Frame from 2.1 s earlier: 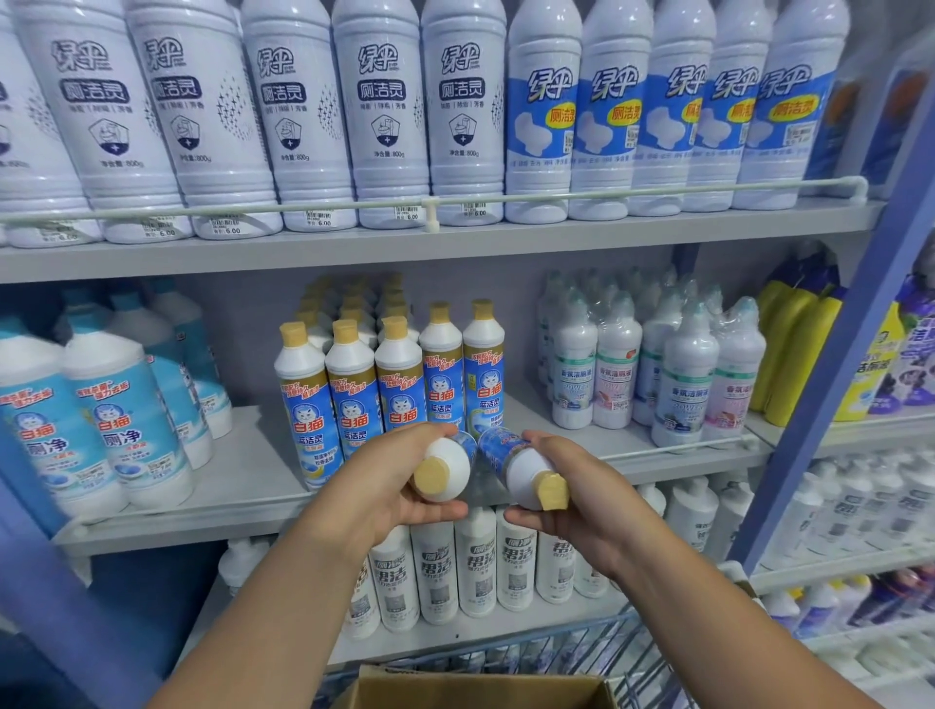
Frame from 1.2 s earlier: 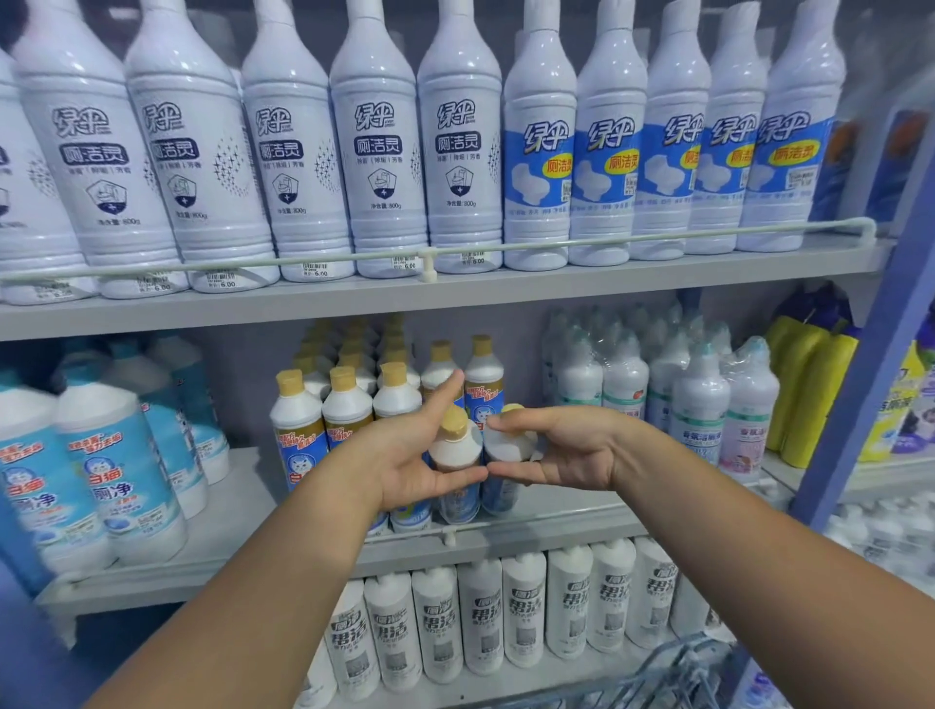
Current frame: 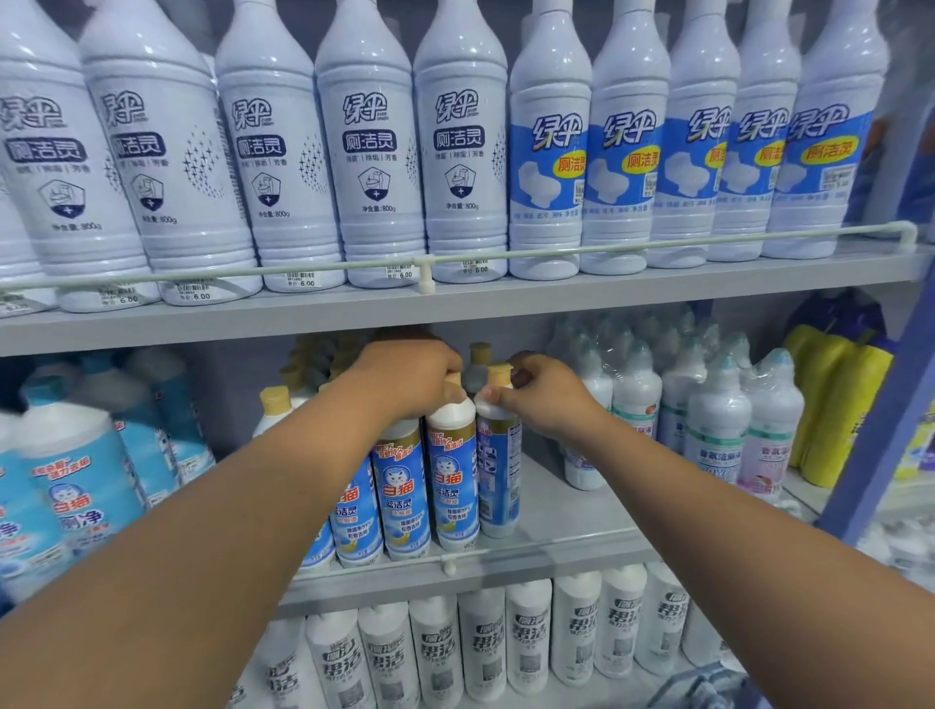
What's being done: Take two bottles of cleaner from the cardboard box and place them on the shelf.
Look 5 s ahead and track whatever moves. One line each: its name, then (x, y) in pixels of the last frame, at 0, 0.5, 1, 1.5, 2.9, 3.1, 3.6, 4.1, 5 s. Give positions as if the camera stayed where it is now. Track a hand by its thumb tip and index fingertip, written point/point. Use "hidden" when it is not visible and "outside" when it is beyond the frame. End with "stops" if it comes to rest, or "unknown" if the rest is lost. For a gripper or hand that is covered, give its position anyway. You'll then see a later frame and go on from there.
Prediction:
left hand: (467, 391)/(448, 381) (463, 390)/(448, 375) (455, 389)/(460, 373) (453, 390)/(463, 374) (475, 568)/(461, 513) (484, 647)/(462, 577) outside outside outside
right hand: (480, 389)/(498, 387) (478, 380)/(497, 369) (477, 393)/(485, 365) (484, 397)/(492, 377) (525, 570)/(539, 508) (527, 658)/(541, 587) outside outside outside

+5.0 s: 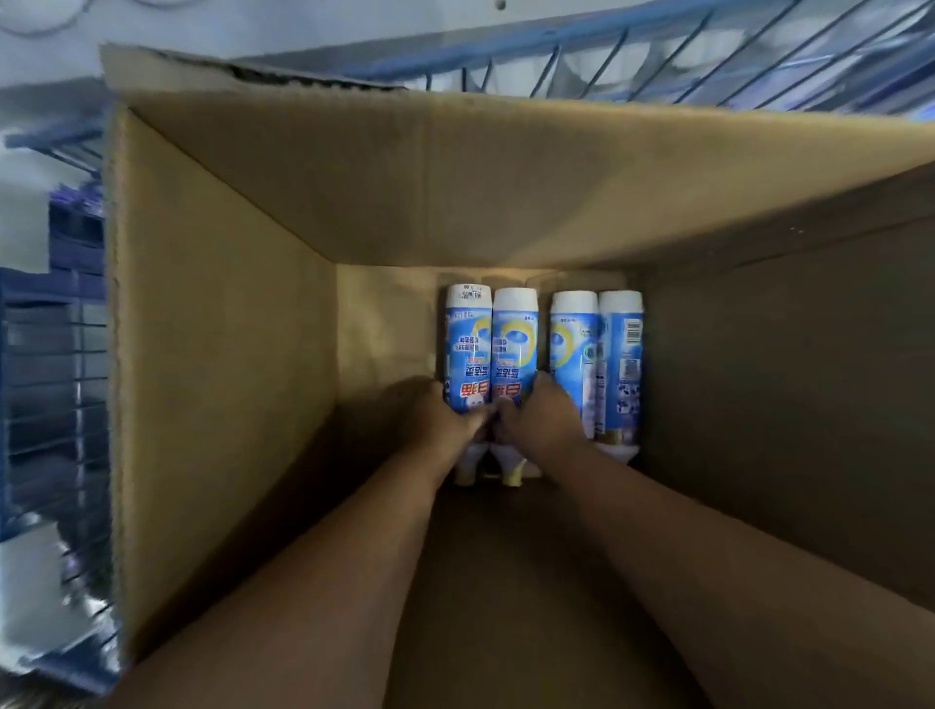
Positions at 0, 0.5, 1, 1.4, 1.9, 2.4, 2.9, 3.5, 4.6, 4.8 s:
blue-label cleaner bottle with yellow cap: (469, 373) (469, 374) (520, 460) hidden hidden hidden hidden hidden hidden hidden
blue-label cleaner bottle with yellow cap: (513, 374) (517, 385) (658, 487) hidden hidden hidden hidden hidden hidden hidden
left hand: (502, 411)/(465, 395) (496, 405)/(472, 404) (570, 497)/(520, 471) unknown
right hand: (503, 399)/(527, 392) (496, 404)/(511, 401) (627, 479)/(613, 476) unknown

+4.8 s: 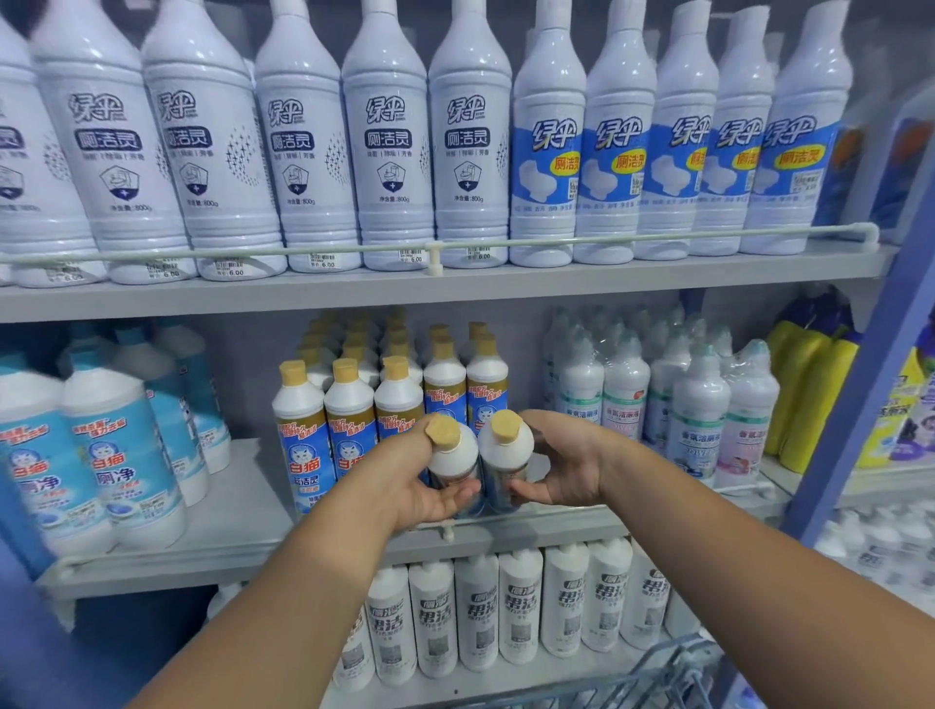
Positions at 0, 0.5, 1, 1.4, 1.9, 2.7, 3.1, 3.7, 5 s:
blue-label cleaner bottle with yellow cap: (453, 460) (470, 453) (483, 444) (468, 441) (460, 440) (450, 441) stops
blue-label cleaner bottle with yellow cap: (505, 458) (510, 440) (519, 432) (511, 433) (504, 436) (496, 437) stops
left hand: (455, 424)/(459, 451) (443, 370)/(466, 419) (510, 405)/(485, 403) (484, 376)/(457, 357) (466, 365)/(464, 352) (454, 363)/(440, 365) (454, 361)/(457, 353) stops
right hand: (496, 437)/(492, 446) (536, 381)/(512, 436) (511, 396)/(517, 386) (504, 406)/(513, 392) (504, 372)/(515, 346) (492, 367)/(485, 355) (492, 363)/(496, 357) (477, 365)/(502, 351) (493, 366)/(498, 359)

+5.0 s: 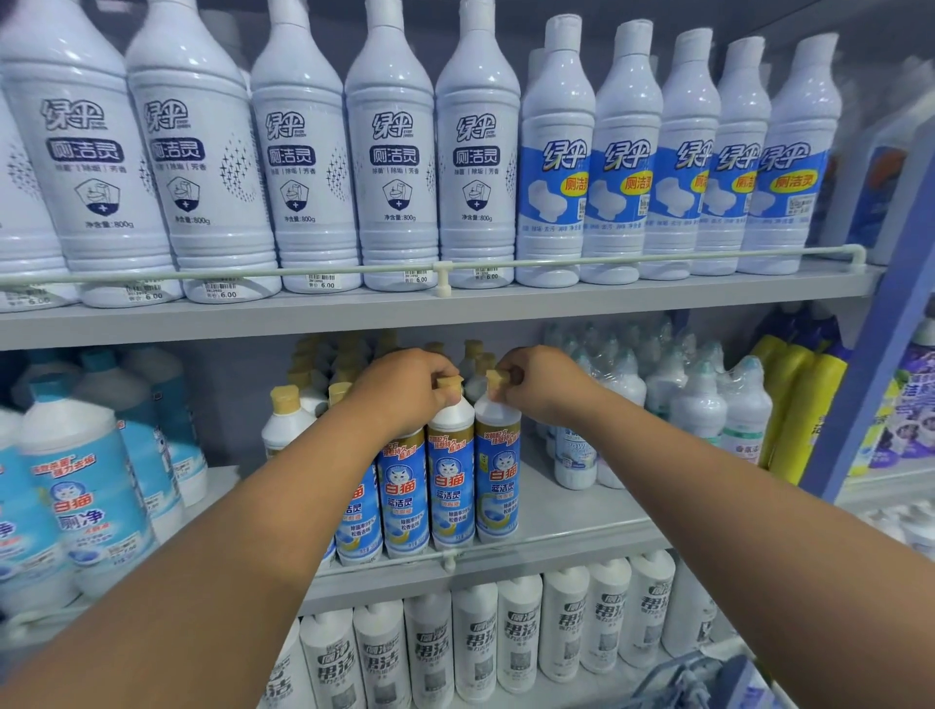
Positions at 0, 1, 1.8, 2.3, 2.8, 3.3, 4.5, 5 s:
blue-label cleaner bottle with yellow cap: (451, 468) (447, 436) stops
blue-label cleaner bottle with yellow cap: (497, 460) (492, 431) stops
left hand: (459, 388)/(457, 373) (457, 445)/(437, 388) outside outside outside outside outside outside
right hand: (497, 388)/(500, 380) (527, 453)/(550, 411) outside outside outside outside outside outside

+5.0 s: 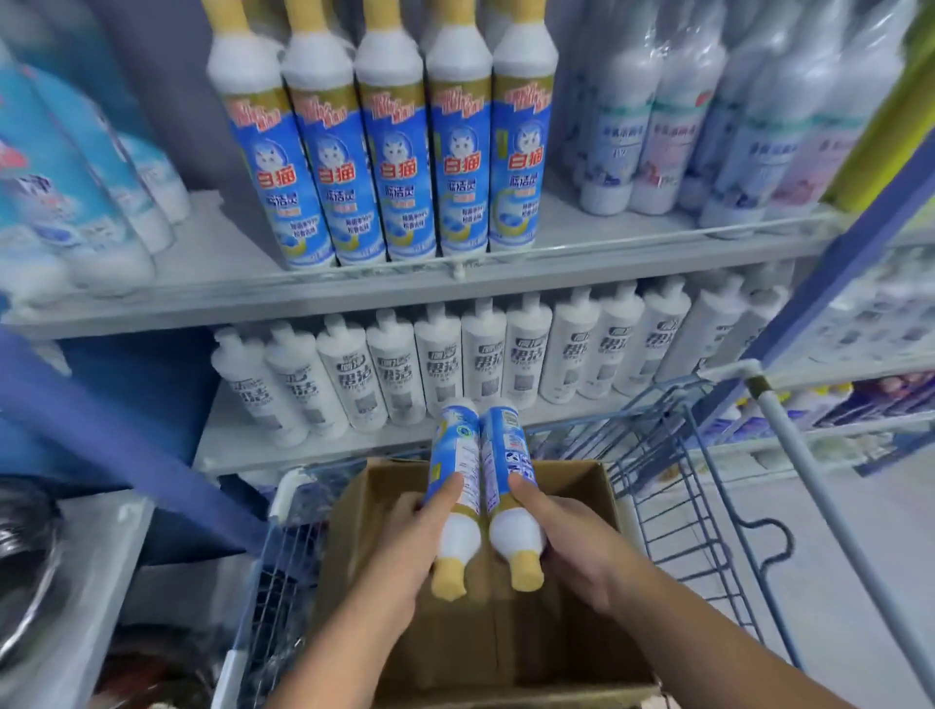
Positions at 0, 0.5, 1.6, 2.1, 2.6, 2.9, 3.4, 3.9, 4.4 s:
blue-label cleaner bottle with yellow cap: (454, 494) (461, 359) (477, 272) (479, 254) (478, 240) (476, 218) (481, 136) (484, 139) (466, 145)
blue-label cleaner bottle with yellow cap: (511, 490) (533, 360) (556, 272) (550, 258) (547, 240) (549, 198) (546, 134) (540, 134) (538, 137)
left hand: (462, 472)/(454, 500) (488, 324)/(464, 355) (494, 209)/(493, 247) (496, 184)/(492, 216) (494, 170)/(492, 217) (488, 140)/(491, 180) (524, 7)/(504, 55) outside outside
right hand: (501, 473)/(487, 516) (543, 338)/(506, 376) (578, 223)/(543, 275) (563, 205)/(534, 250) (543, 178)/(526, 221) (546, 121)/(523, 159) (537, 54)/(535, 53) (536, 10)/(549, 31) outside

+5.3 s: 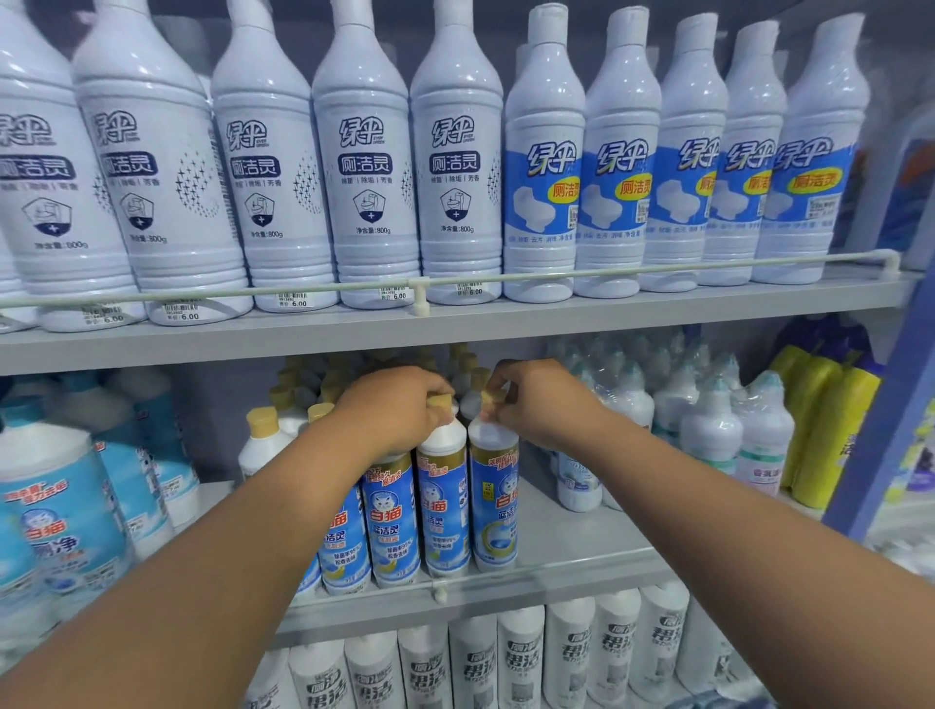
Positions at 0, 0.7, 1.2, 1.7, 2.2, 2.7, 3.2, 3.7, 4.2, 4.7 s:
left hand: (452, 411)/(456, 389) (456, 409)/(446, 392) (454, 410)/(446, 388) (456, 408)/(444, 384) (269, 435)/(250, 399) (253, 427)/(262, 437) (250, 431)/(276, 440) (265, 422)/(221, 401) (275, 419)/(264, 407) (272, 426)/(263, 408)
right hand: (484, 410)/(491, 394) (479, 403)/(494, 393) (477, 404)/(491, 392) (477, 407)/(489, 390) (511, 423)/(523, 408) (519, 412)/(476, 424) (513, 414)/(468, 431) (495, 388)/(509, 377) (397, 419)/(415, 407) (421, 407)/(428, 385)

